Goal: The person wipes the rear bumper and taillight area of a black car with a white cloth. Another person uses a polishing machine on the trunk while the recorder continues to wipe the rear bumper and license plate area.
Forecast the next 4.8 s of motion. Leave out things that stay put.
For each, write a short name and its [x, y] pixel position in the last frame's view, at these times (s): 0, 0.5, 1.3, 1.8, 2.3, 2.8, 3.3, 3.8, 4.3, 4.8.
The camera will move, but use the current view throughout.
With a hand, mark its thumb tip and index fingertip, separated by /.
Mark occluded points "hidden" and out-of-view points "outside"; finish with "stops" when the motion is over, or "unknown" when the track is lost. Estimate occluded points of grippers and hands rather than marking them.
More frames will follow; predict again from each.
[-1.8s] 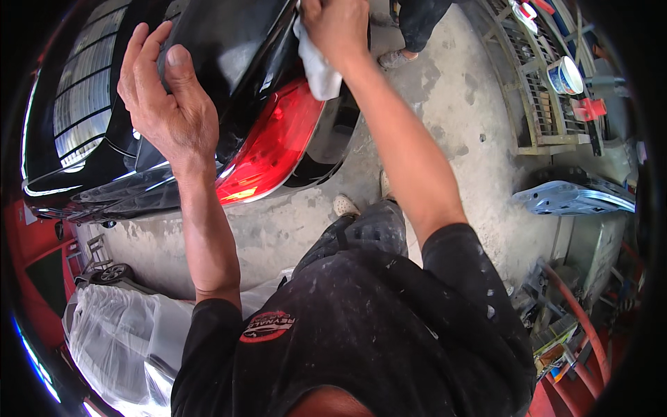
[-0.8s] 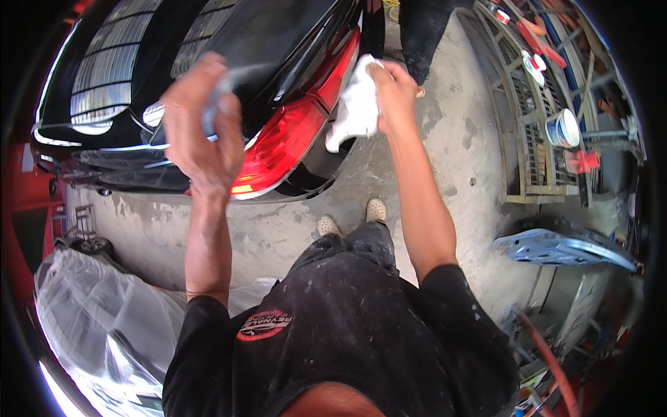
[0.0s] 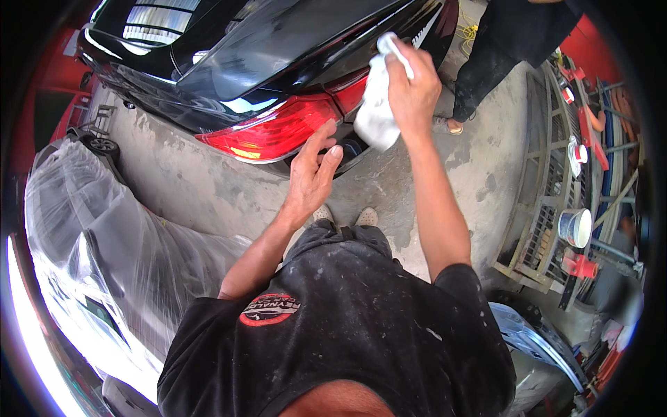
white wiping cloth: [379, 99] [351, 85] [368, 65] [333, 85] [316, 116] [333, 84] [318, 105] [317, 112] [334, 85] [290, 83]
left hand: [340, 148]/[330, 126] [302, 184]/[300, 174] [309, 186]/[307, 177] [304, 187]/[304, 181] [307, 188]/[307, 184] [306, 179]/[309, 175] [292, 172]/[296, 169] [289, 195]/[293, 192] [281, 198]/[286, 194] [278, 200]/[281, 196]
right hand: [394, 58]/[394, 42] [353, 65]/[342, 55] [372, 33]/[377, 27] [328, 76]/[337, 70] [310, 85]/[318, 84] [317, 77]/[320, 77] [297, 81]/[300, 81] [333, 57]/[339, 55] [361, 37]/[364, 42] [316, 51]/[319, 46]

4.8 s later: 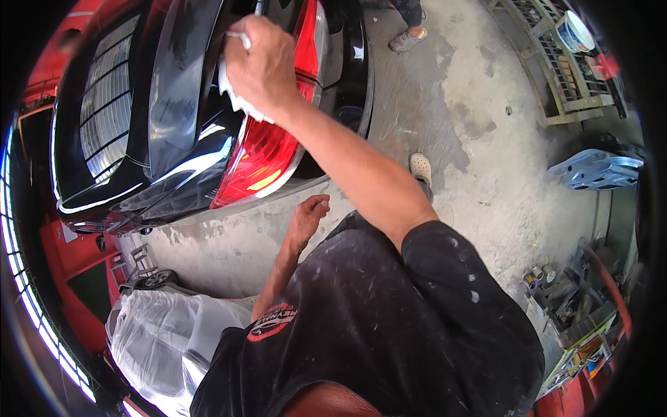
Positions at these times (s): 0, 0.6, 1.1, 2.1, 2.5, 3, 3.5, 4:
white wiping cloth: [236, 85] [257, 64] [254, 82] [275, 43] [300, 12] [282, 32] [269, 31] [288, 55]
left hand: [326, 202]/[327, 197] [324, 203]/[326, 200] [325, 199]/[327, 195] [330, 195]/[334, 191] [332, 189]/[334, 183] [330, 199]/[331, 194] [338, 201]/[340, 197] [345, 193]/[347, 190]
right hand: [230, 42]/[230, 37] [249, 25]/[244, 17] [253, 64]/[253, 57] [265, 15]/[271, 11] outside [273, 15]/[261, 8] [259, 12]/[267, 11] [258, 4]/outside

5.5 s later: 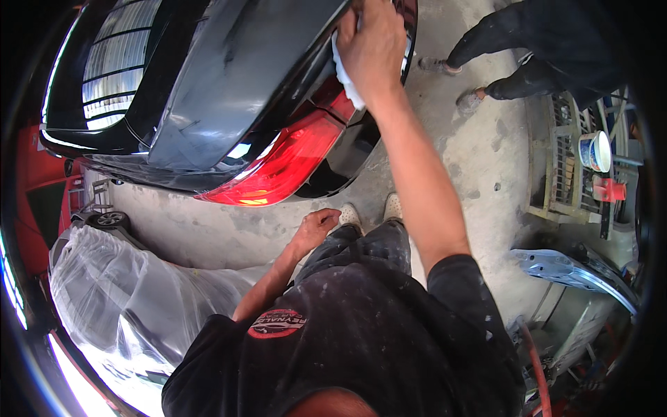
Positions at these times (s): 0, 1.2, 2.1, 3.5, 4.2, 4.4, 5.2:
white wiping cloth: [345, 69] [328, 119] [341, 96] [348, 118] [361, 92] [363, 88] [345, 208]
left hand: [335, 220]/[337, 214] [324, 221]/[327, 217] [315, 225]/[318, 220] [317, 213]/[321, 208] [322, 212]/[326, 206] [324, 212]/[327, 206] [301, 216]/[316, 192]
right hand: [344, 19]/[350, 18] [328, 57]/[334, 54] [303, 88]/[304, 81] [330, 68]/[334, 52] [351, 49]/[362, 37] [358, 30]/[374, 24] [347, 167]/[341, 160]

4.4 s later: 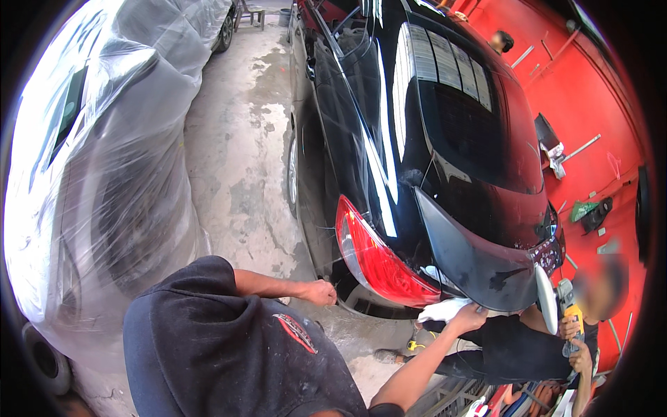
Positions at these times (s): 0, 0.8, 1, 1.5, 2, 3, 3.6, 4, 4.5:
white wiping cloth: [444, 310] [378, 330] [366, 338] [353, 358] [369, 369] [373, 371] [451, 327] [453, 295] [424, 298]
left hand: [333, 304]/[334, 303] [376, 309]/[379, 306] [371, 326]/[375, 327] [357, 340]/[358, 344] [382, 350]/[386, 347] [396, 351]/[396, 352] [376, 316]/[378, 317] [341, 266]/[342, 271] [336, 278]/[331, 284]
right hand: [480, 300]/[481, 304] [412, 324]/[413, 318] [392, 329]/[392, 323] [373, 354]/[372, 347] [391, 366]/[389, 361] [390, 366]/[390, 358] [459, 327]/[467, 319] [452, 293]/[456, 293] [461, 294]/[460, 297]

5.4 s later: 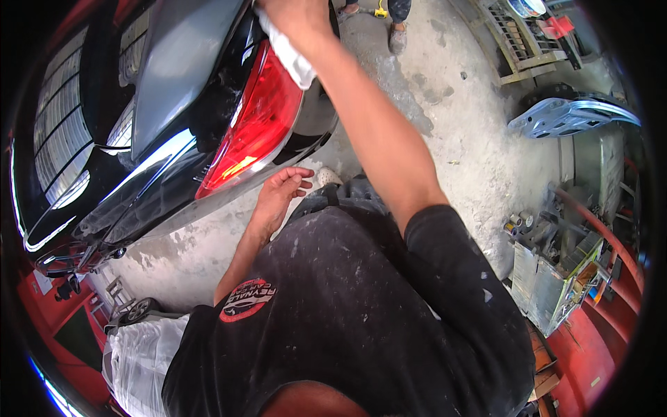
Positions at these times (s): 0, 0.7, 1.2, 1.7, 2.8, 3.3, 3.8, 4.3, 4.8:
white wiping cloth: [288, 50] [285, 38] [290, 53] [280, 50] [281, 56] [283, 51] [287, 55] [286, 54] [300, 42]
right hand: outside outside outside [261, 6]/outside [259, 8]/[267, 4] [256, 16]/[265, 13] [263, 1]/outside [252, 19]/[261, 12] [261, 26]/[257, 18]

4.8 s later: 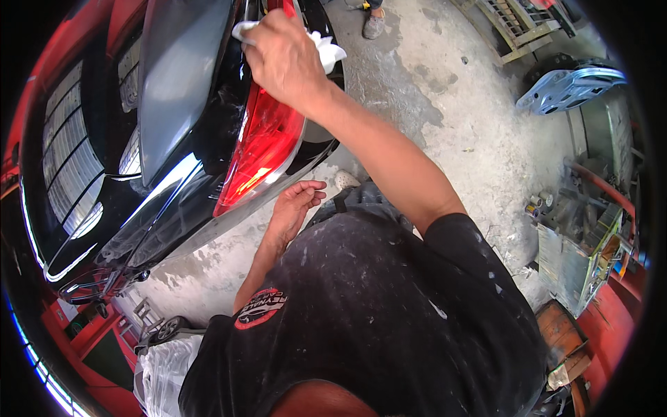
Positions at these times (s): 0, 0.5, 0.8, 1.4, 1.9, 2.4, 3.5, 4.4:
white wiping cloth: [297, 48] [298, 32] [257, 18] [295, 38] [249, 2] [285, 52] [247, 61] [267, 32]
left hand: [312, 188]/[321, 186] [309, 185]/[318, 182] [311, 186]/[321, 183] [295, 193]/[303, 189] [305, 185]/[313, 180] [307, 194]/[314, 189] [308, 204]/[314, 200] [311, 198]/[317, 193]
right hand: [254, 38]/[249, 30] [251, 47]/[247, 45] [262, 27]/[258, 22] [240, 7]/[239, 1] outside [238, 13]/[238, 10] [225, 32]/[231, 22] outside

